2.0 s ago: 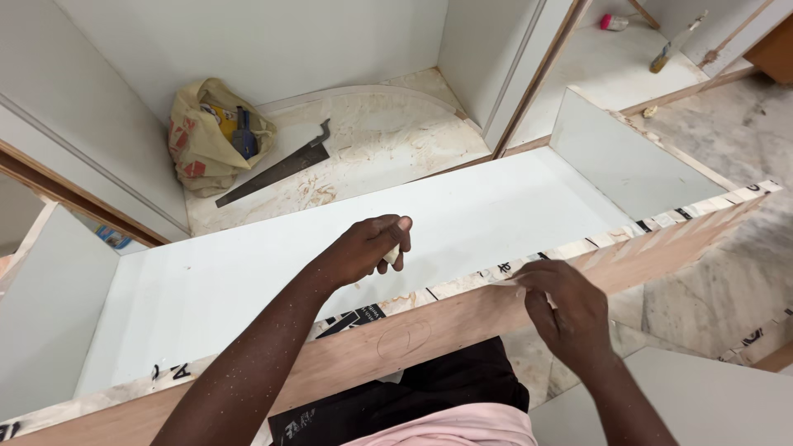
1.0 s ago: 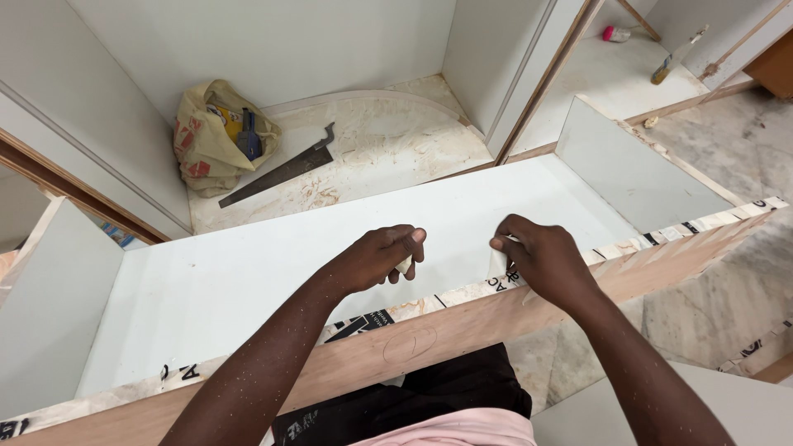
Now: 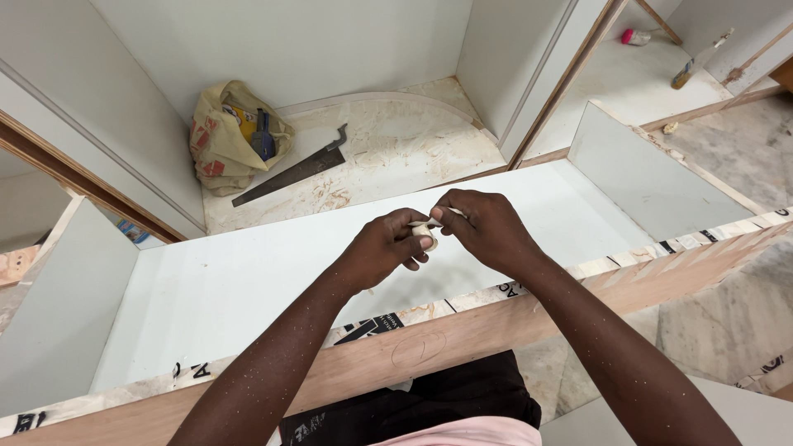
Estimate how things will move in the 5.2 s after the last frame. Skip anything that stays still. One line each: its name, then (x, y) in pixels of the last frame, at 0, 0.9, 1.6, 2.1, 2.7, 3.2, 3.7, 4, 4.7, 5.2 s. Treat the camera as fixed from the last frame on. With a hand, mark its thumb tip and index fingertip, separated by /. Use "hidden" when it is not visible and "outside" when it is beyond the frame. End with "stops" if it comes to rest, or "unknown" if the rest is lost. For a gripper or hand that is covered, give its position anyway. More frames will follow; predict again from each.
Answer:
crumpled masking tape ball: (424, 235) (430, 227) (431, 242) (410, 231) (483, 221) hidden hidden hidden hidden hidden
strip of masking tape: hidden hidden hidden hidden hidden (554, 317) (542, 326) (548, 335) (578, 308) hidden
left hand: (432, 240)/(432, 230) (424, 220)/(437, 228) (429, 227)/(436, 231) (411, 238)/(427, 231) (509, 240)/(488, 228) (525, 203)/(500, 233) (534, 217)/(516, 244) (535, 223)/(517, 249) (537, 225)/(525, 251) (519, 229)/(529, 220)
right hand: (436, 215)/(440, 221) (441, 241)/(434, 209) (442, 252)/(427, 205) (515, 258)/(527, 264) (517, 280)/(517, 266) (562, 311)/(583, 312) (523, 340)/(530, 338) (550, 345)/(567, 343) (561, 313)/(570, 305) (553, 249)/(555, 259)

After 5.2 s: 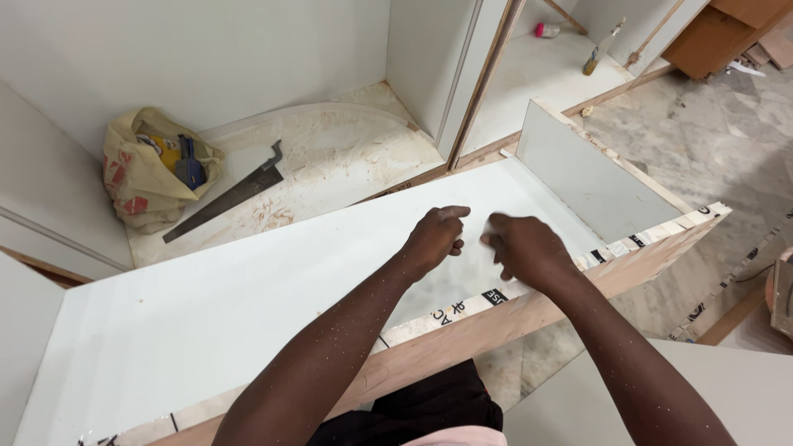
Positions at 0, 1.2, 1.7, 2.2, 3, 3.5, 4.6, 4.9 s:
crumpled masking tape ball: hidden (466, 221) (460, 208) (465, 204) (479, 214) (465, 221) hidden hidden
left hand: (457, 222)/(468, 212) (477, 234)/(478, 197) (462, 212)/(461, 198) (462, 201)/(462, 198) (474, 214)/(479, 209) (465, 218)/(475, 214) (475, 218)/(470, 239) (476, 218)/(470, 240)
right hand: (490, 238)/(493, 247) (496, 214)/(489, 206) (493, 210)/(487, 204) (473, 238)/(477, 211) (482, 212)/(484, 207) (489, 219)/(479, 195) (512, 292)/(500, 297) (513, 292)/(499, 292)

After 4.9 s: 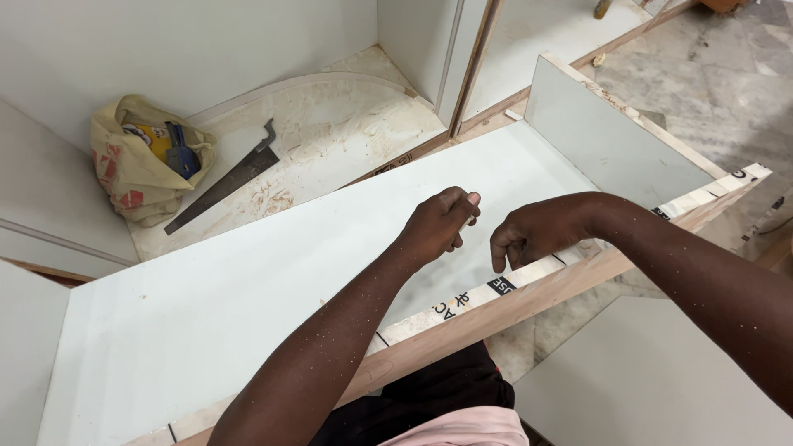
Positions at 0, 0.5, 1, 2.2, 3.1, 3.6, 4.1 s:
crumpled masking tape ball: hidden hidden (468, 220) (463, 220) (476, 191) (481, 180) (479, 180)
strip of masking tape: hidden hidden (520, 266) (543, 286) (517, 186) (513, 169) (517, 170)
left hand: (479, 195)/(474, 219) (475, 193)/(472, 216) (476, 192)/(473, 218) (497, 221)/(481, 231) (463, 173)/(486, 178) (473, 176)/(481, 163) (464, 170)/(458, 169)
right hand: (522, 271)/(507, 271) (513, 250)/(512, 257) (509, 260)/(520, 268) (562, 291)/(565, 304) (525, 192)/(531, 176) (504, 171)/(511, 166) (504, 174)/(520, 163)

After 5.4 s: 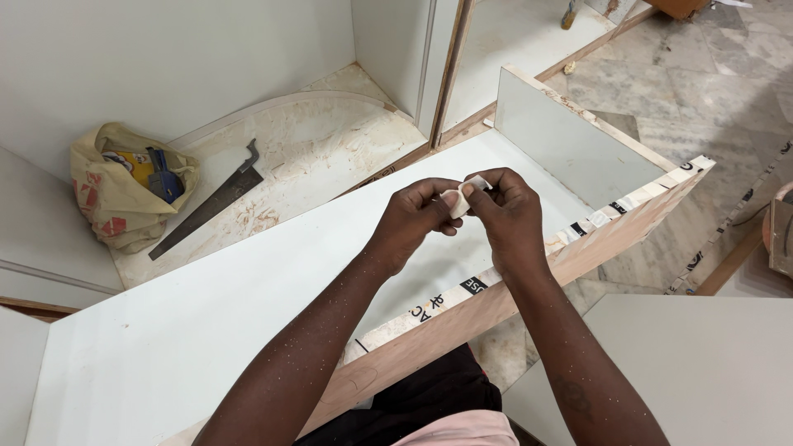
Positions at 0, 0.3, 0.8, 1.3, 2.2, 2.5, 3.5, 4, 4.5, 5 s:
crumpled masking tape ball: (456, 202) (454, 196) (438, 196) (440, 218) hidden hidden hidden hidden hidden hidden
left hand: (452, 192)/(464, 191) (451, 202)/(456, 184) (448, 200)/(453, 185) (468, 220)/(457, 228) (471, 230)/(458, 248) (473, 230)/(461, 250) (473, 225)/(465, 247) (473, 222)/(465, 245) (476, 223)/(467, 245) (460, 225)/(459, 253)
right hand: (467, 185)/(470, 182) (472, 181)/(464, 177) (452, 198)/(462, 181) (486, 244)/(503, 257) (487, 238)/(524, 259) (486, 242)/(522, 262) (509, 250)/(509, 254) (521, 233)/(513, 241) (526, 236)/(525, 227) (515, 234)/(519, 242)

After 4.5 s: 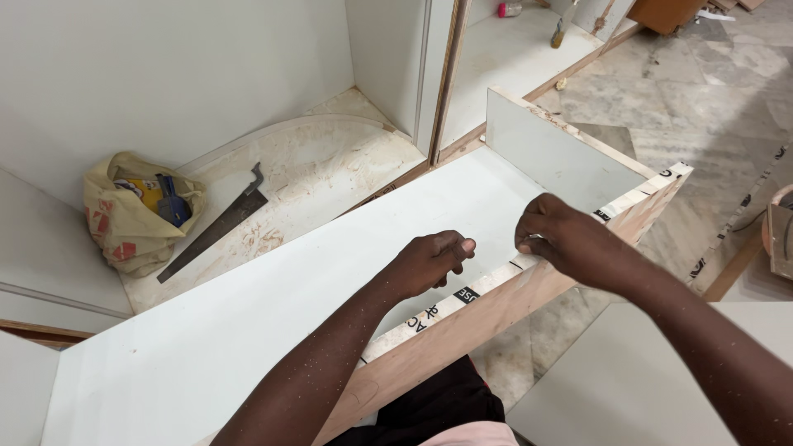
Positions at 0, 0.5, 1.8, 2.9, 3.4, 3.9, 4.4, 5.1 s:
crumpled masking tape ball: hidden hidden hidden (480, 232) (474, 219) (491, 229) (477, 218) (490, 213)
long white laminated wooden box frame: (331, 301) (341, 299) (344, 320) (282, 341) stops
strip of masking tape: hidden hidden hidden (505, 285) (502, 342) (528, 220) (508, 206) (512, 195)
left hand: (473, 239)/(467, 261) (458, 241)/(459, 268) (485, 260)/(485, 303) (493, 239)/(491, 227) (485, 218)/(488, 210) (460, 188)/(498, 206) (474, 192)/(479, 192) (485, 213)/(491, 198)
right hand: (523, 250)/(522, 241) (511, 248)/(516, 255) (507, 275)/(511, 274) (516, 264)/(516, 268) (499, 386)/(508, 380) (520, 232)/(527, 211) (506, 212)/(509, 192) (504, 197)/(507, 186)

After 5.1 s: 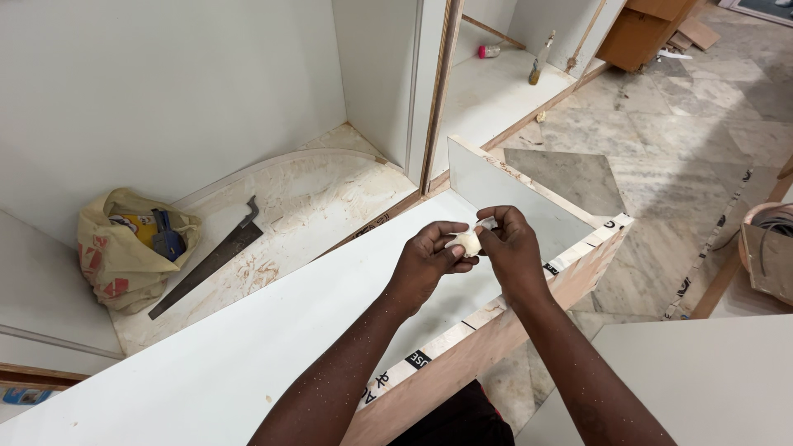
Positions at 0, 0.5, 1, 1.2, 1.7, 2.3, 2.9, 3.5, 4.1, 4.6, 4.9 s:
crumpled masking tape ball: (465, 244) (455, 241) (459, 243) (455, 243) (452, 286) (451, 273) (451, 260) (453, 259) (451, 258) (453, 262) (456, 264)
strip of masking tape: hidden hidden hidden hidden hidden hidden hidden hidden hidden (496, 314) (501, 292)
left hand: (460, 245)/(465, 230) (444, 230)/(438, 225) (465, 245)/(467, 232) (463, 242)/(464, 238) (451, 261)/(465, 269) (455, 256)/(463, 266) (443, 242)/(469, 241) (451, 254)/(460, 247) (448, 255)/(458, 250) (450, 256)/(462, 255) (456, 261)/(465, 263)
right hand: (477, 229)/(480, 218) (467, 234)/(474, 226) (474, 232)/(474, 224) (464, 238)/(469, 227) (467, 297)/(488, 306) (468, 296)/(500, 310) (502, 300)/(490, 311) (468, 302)/(494, 314) (462, 304)/(503, 308) (503, 304)/(491, 312) (494, 279)/(493, 279)

